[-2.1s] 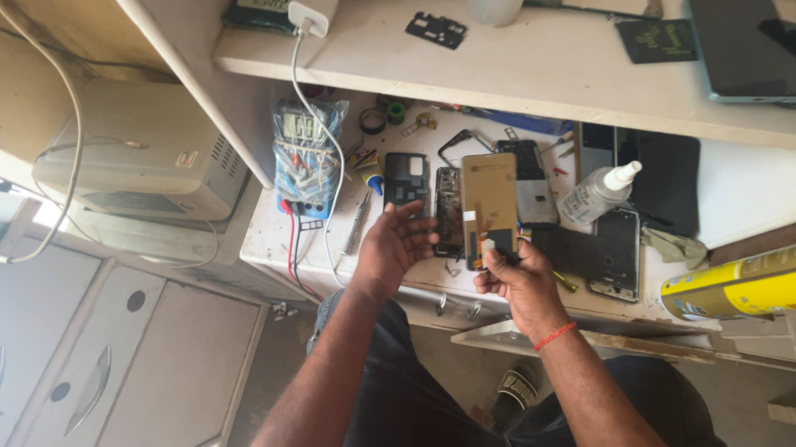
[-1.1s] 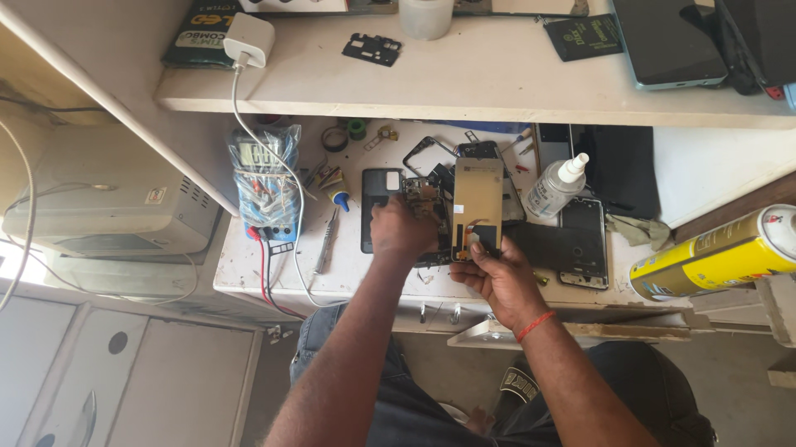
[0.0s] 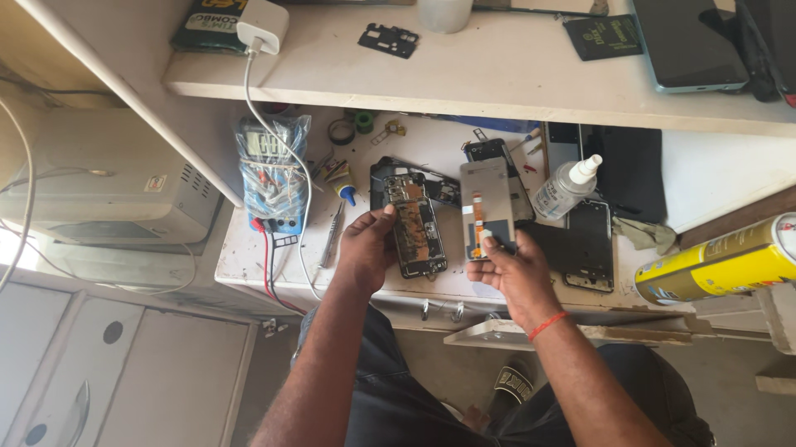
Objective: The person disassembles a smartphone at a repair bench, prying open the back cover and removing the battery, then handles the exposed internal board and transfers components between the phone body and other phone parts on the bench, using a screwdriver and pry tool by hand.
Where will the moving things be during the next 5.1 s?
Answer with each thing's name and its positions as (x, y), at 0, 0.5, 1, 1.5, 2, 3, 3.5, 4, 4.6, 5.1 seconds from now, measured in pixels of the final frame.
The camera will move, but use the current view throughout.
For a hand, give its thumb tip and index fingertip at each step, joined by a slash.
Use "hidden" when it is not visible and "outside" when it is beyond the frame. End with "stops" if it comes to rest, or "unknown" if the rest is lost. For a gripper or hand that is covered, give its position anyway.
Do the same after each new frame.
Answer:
phone chassis with exposed circuit board: (415, 225) (416, 230) (417, 234) (418, 233) (414, 234) (404, 229) (398, 229) (417, 221) stops
phone display panel with orange flex cable: (486, 207) (473, 191) (461, 179) (466, 174) (467, 175) (480, 168) (495, 184) stops
left hand: (390, 210)/(394, 214) (392, 213)/(398, 215) (394, 216)/(402, 215) (391, 219)/(401, 216) (388, 218)/(398, 215) (374, 213)/(386, 211) (369, 210)/(392, 205) (380, 209)/(408, 200) (388, 210)/(432, 209) (388, 207)/(430, 209)
right hand: (487, 240)/(486, 238) (483, 213)/(478, 210) (476, 201)/(469, 205) (475, 199)/(466, 202) (471, 204)/(464, 203) (493, 196)/(482, 200) (518, 214)/(519, 217) (521, 222)/(526, 207) (461, 249)/(461, 233) (425, 268)/(422, 249)

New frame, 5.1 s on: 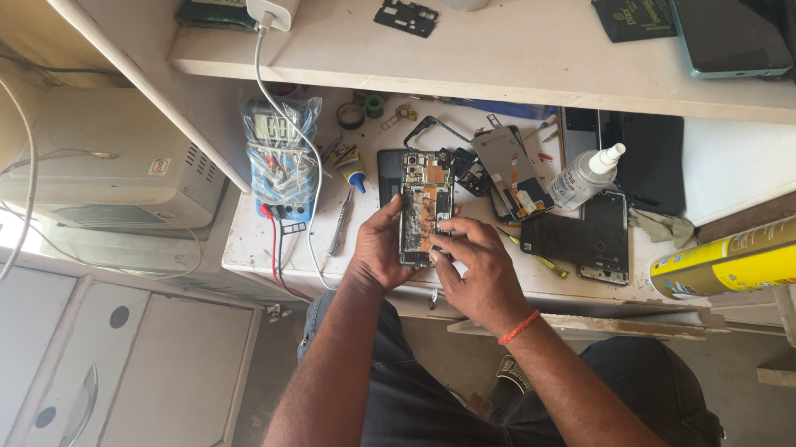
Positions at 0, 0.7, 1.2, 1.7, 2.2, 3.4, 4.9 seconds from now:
yellow-green pry tool: (541, 260) (539, 257) (536, 261) (456, 226) (458, 227) (476, 199) (470, 202)
left hand: (397, 195)/(440, 197) (383, 189)/(431, 189) (385, 194)/(428, 190) (384, 191)/(425, 190) (385, 189)/(423, 188) (388, 188)/(429, 187) (389, 191)/(431, 189)
right hand: (434, 257)/(431, 238) (547, 271)/(556, 264) (546, 271)/(551, 264) (467, 236)/(464, 223) (472, 237)/(471, 224) (445, 212)/(476, 228) (464, 206)/(472, 200)

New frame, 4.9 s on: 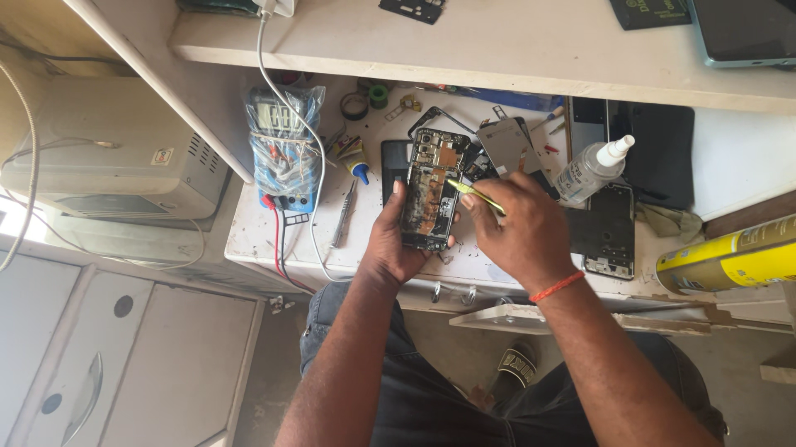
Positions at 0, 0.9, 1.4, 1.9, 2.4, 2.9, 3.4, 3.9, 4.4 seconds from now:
phone chassis with exposed circuit board: (434, 189) (449, 203) (446, 201) (446, 193) (442, 194) (444, 195) (451, 195) stops
yellow-green pry tool: (475, 194) (473, 175) (476, 222) (453, 223) (448, 218) (452, 229) (454, 245) (484, 246) (495, 247)
left hand: (393, 183)/(435, 182) (420, 189)/(456, 201) (415, 185)/(447, 194) (415, 186)/(443, 193) (414, 185)/(444, 194) (415, 187)/(444, 196) (420, 187)/(444, 199) (422, 189)/(450, 200) (429, 204)/(445, 196)
right hand: (468, 199)/(476, 193) (502, 176)/(476, 172) (466, 212)/(465, 184) (439, 206)/(444, 178) (437, 199)/(442, 183) (466, 222)/(449, 207) (459, 228)/(440, 212) (469, 232)/(456, 230) (484, 228)/(473, 220)

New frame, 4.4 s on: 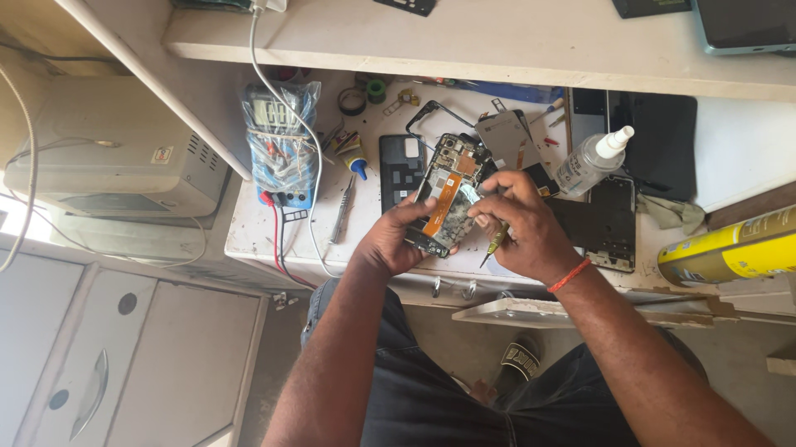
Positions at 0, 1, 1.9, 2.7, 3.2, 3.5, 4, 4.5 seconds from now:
phone chassis with exposed circuit board: (449, 195) (422, 189) (418, 191) (442, 177) (445, 181) stops
phone display panel with orange flex cable: (514, 150) (514, 150) (514, 150) (513, 152) (520, 143) (535, 146) (513, 148) (491, 170)
yellow-green pry tool: (495, 241) (467, 194) hidden (472, 239) stops
left hand: (429, 199)/(445, 190) (435, 208)/(442, 181) (394, 184)/(439, 175) (424, 192)/(434, 184) (425, 193)/(435, 184) (425, 195)/(430, 186) (427, 194)/(432, 185) (431, 194)/(431, 188)
right hand: (485, 222)/(473, 214) (479, 212)/(484, 202) (454, 214)/(453, 205) (515, 204)/(526, 184) (535, 184)/(537, 178) (562, 165)/(560, 164) (575, 176)/(572, 176) (545, 198)/(544, 198)

